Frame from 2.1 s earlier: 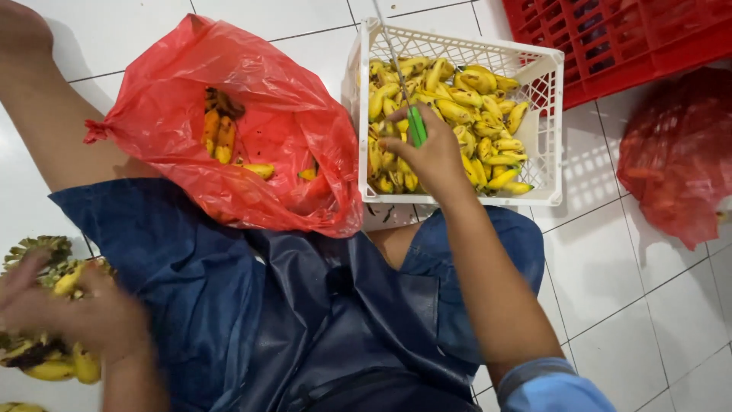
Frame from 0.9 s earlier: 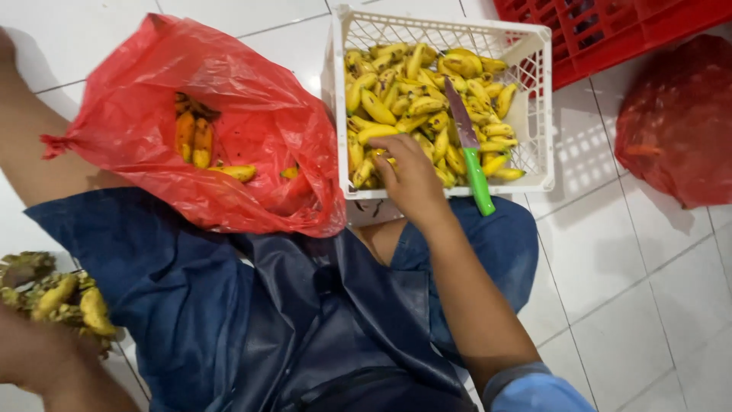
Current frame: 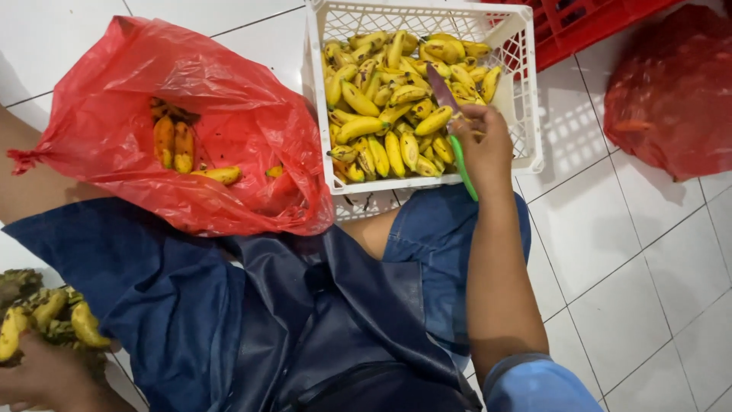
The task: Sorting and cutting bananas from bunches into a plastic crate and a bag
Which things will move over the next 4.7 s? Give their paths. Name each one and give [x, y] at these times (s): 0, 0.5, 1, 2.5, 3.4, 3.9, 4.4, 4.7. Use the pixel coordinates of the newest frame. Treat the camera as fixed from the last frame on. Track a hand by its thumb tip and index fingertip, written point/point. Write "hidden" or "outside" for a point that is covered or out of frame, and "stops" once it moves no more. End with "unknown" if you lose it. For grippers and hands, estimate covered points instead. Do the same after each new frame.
knife with green handle: [453, 128] [472, 124] [484, 103] [470, 84] [478, 85] [496, 77] stops
open red plastic bag: [185, 132] [185, 132] [185, 132] [185, 132] [185, 132] [185, 132] [216, 128] [210, 107]
bruised small banana: [11, 333] hidden hidden outside stops
small yellow banana: [217, 175] [217, 175] [217, 175] [227, 168] [243, 139] [406, 99] hidden hidden
left hand: [19, 338]/outside [40, 286]/[46, 292] [118, 253]/[89, 240] [227, 197]/[216, 187] [236, 134]/[236, 127] [393, 117]/[378, 82] [169, 84]/[169, 69] [155, 34]/[152, 0]
right hand: [455, 131]/[463, 114] [475, 157]/[475, 135] [490, 145]/[497, 121] [483, 123]/[487, 105] [487, 122]/[492, 102] [500, 117]/[506, 98] stops

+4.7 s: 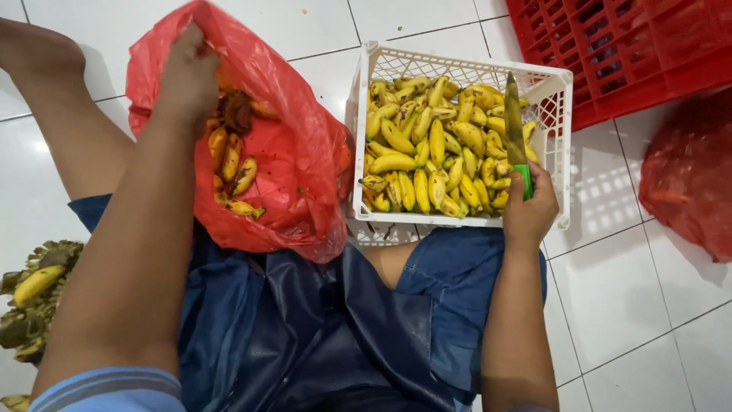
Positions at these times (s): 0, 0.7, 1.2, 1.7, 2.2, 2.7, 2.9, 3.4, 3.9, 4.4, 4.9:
knife with green handle: [516, 137] [507, 141] [507, 138] [509, 135] [522, 137] [515, 127] [512, 129] [511, 133] [466, 150] [469, 155] [469, 155]
open red plastic bag: [246, 132] [241, 149] [241, 149] [241, 149] [241, 149] [239, 144] stops
small spotted yellow banana: [244, 176] [244, 170] [245, 166] [297, 161] [480, 136] hidden hidden hidden hidden hidden hidden
cluster of small yellow bananas: [241, 208] [241, 208] [241, 208] [241, 208] [241, 208] [241, 208] [241, 208] [241, 208] [241, 208] [241, 208] [225, 212]
small dark-tipped banana: hidden hidden hidden hidden hidden hidden hidden hidden [202, 187] [87, 189] hidden
left hand: [210, 61]/[214, 33] [256, 133]/[242, 145] [251, 179]/[237, 161] [285, 165]/[305, 146] [438, 175]/[448, 144] [213, 218]/[204, 183] [183, 221]/[177, 202] [211, 201]/[218, 182] [195, 186]/[195, 176] [47, 177]/[73, 183] [171, 202]/[173, 188]
right hand: [518, 178]/[526, 162] [515, 175]/[520, 158] [512, 176]/[520, 157] [512, 173]/[522, 155] [523, 175]/[533, 160] [512, 168]/[524, 155] [511, 170]/[518, 157] [509, 174]/[515, 160] [473, 183]/[479, 166] [222, 220]/[212, 207] [215, 236]/[203, 193]

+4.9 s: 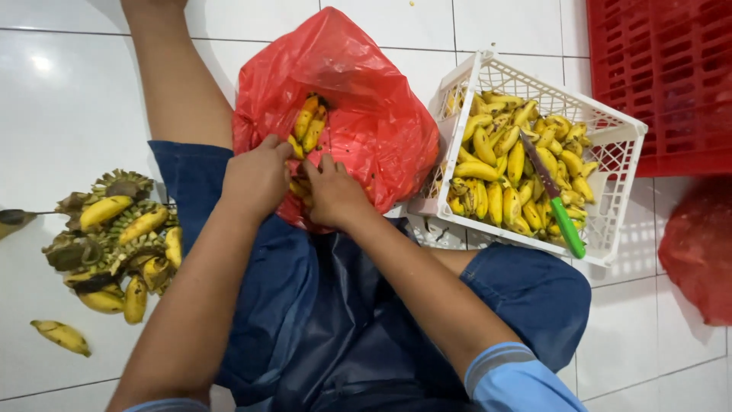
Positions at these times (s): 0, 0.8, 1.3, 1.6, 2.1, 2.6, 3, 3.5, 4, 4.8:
cluster of small yellow bananas: [300, 187] [336, 168] [361, 156] [403, 159] [513, 178] [531, 178] [578, 184] hidden hidden hidden
small yellow banana: [293, 145] [289, 137] [303, 151] [305, 139] [339, 175] [337, 176] [342, 174] [356, 189] [384, 195] [387, 155]
small dark-tipped banana: hidden hidden hidden [293, 178] [320, 205] [319, 206] [324, 203] [331, 213] [338, 202] [355, 165]
left hand: [283, 168]/[288, 156] [277, 171]/[277, 147] [298, 165]/[294, 144] [305, 143]/[309, 133] [340, 176]/[342, 179] [342, 178]/[346, 169] [344, 179]/[344, 166] [360, 198]/[365, 173] [364, 199]/[368, 171] [367, 162]/[354, 144]
right hand: [312, 211]/[308, 167] [304, 184]/[303, 164] [358, 162]/[373, 133] [418, 166]/[409, 143] [551, 189]/[535, 160] [548, 190]/[572, 174] [625, 185]/[642, 177] [383, 203]/[379, 184] [386, 216]/[405, 193] [397, 164]/[396, 147]

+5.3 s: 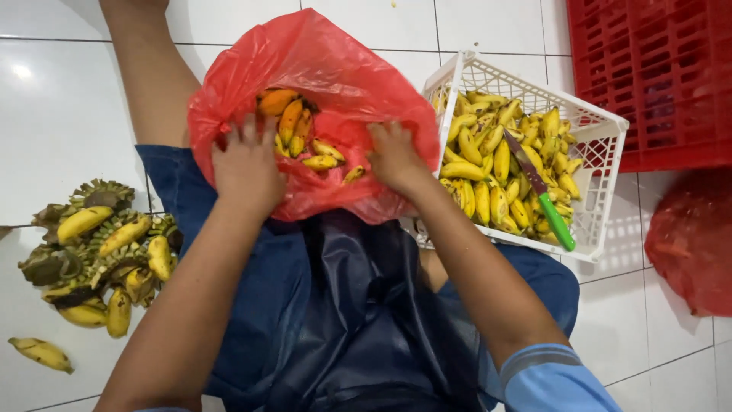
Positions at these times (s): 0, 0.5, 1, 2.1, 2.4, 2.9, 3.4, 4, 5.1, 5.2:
small pale yellow banana: hidden hidden hidden [273, 141] [279, 136] [375, 173] [462, 191] [495, 188] hidden hidden
handful of small bananas: hidden hidden hidden [332, 95] [330, 104] [450, 194] [533, 219] [633, 179] hidden hidden
left hand: [281, 174]/[269, 124] [284, 173]/[256, 155] [245, 164]/[236, 147] [272, 157]/[259, 134] [275, 151]/[275, 131] [364, 178]/[381, 160] [457, 194]/[466, 182] [486, 199]/[491, 180] [282, 135]/[276, 111] [293, 145]/[286, 121]
right hand: [366, 153]/[372, 126] [299, 135]/[305, 130] [262, 149]/[267, 124] [333, 109]/[344, 99] [324, 131]/[335, 95] [472, 200]/[436, 163] [555, 212]/[530, 185] [587, 214]/[568, 190] [362, 152]/[356, 143] [339, 137]/[335, 129]

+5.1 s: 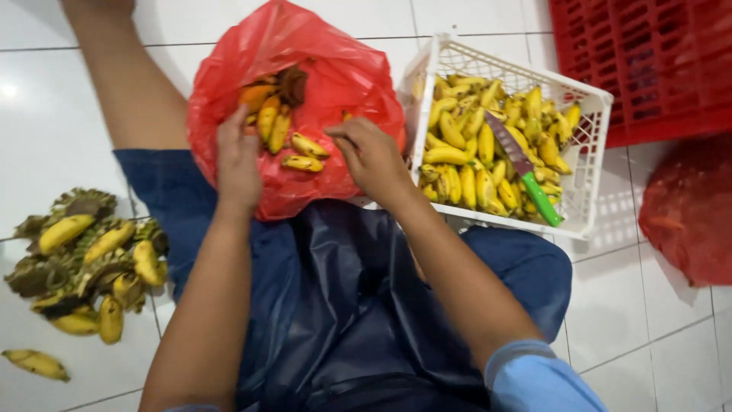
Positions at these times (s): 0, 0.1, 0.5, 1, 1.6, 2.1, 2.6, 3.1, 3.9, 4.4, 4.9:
banana bunch on dark stalk: [272, 106] [272, 106] [272, 106] [268, 106] [324, 135] [360, 193] [454, 170] [468, 161] [420, 157] [438, 149] [451, 151]
left hand: [255, 130]/[248, 106] [269, 139]/[260, 115] [271, 151]/[250, 118] [266, 140]/[236, 113] [261, 124]/[258, 114] [305, 155]/[335, 145] [441, 147]/[456, 144] [469, 146]/[469, 138] [407, 150]/[413, 146] [420, 140]/[428, 143] [445, 155]/[430, 125]
right hand: [335, 140]/[328, 132] [313, 128]/[309, 121] [311, 123]/[317, 106] [255, 86]/[276, 78] [322, 125]/[338, 102] [381, 190]/[387, 162] [485, 180]/[502, 151] [492, 167]/[515, 144] [462, 145]/[455, 136] [476, 134]/[466, 121] [475, 138]/[474, 118]

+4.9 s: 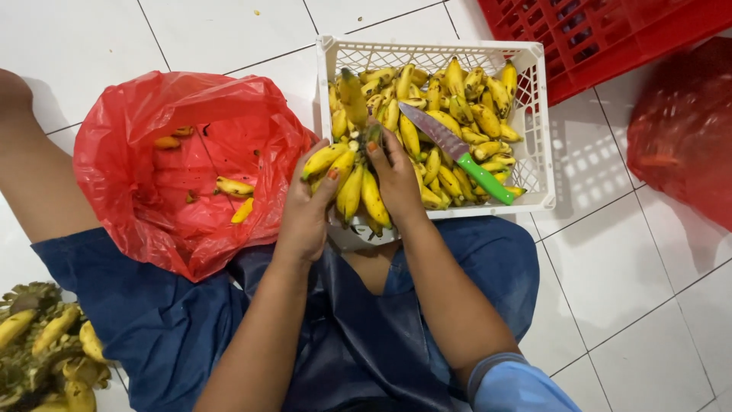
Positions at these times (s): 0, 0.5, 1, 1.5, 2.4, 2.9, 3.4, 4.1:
banana bunch on dark stalk: [353, 160] [403, 146] [442, 155] [431, 157] [422, 160] [422, 160] [422, 160] [417, 156]
small yellow banana: hidden hidden [382, 160] [372, 159] [258, 180] stops
plump yellow banana: hidden hidden hidden hidden [448, 137] [449, 143] [487, 117] [500, 131]
left hand: [337, 170]/[323, 141] [374, 154]/[375, 128] [392, 180]/[384, 141] [370, 173]/[372, 149] [387, 170]/[388, 143] [395, 183]/[393, 162] [358, 197]/[361, 180] [363, 197]/[369, 177]
right hand: [371, 142]/[373, 119] [458, 135]/[422, 118] [471, 130]/[464, 120] [473, 138]/[468, 131] [475, 142]/[464, 133] [476, 156]/[467, 132] [511, 129]/[510, 113] [448, 153]/[436, 141]

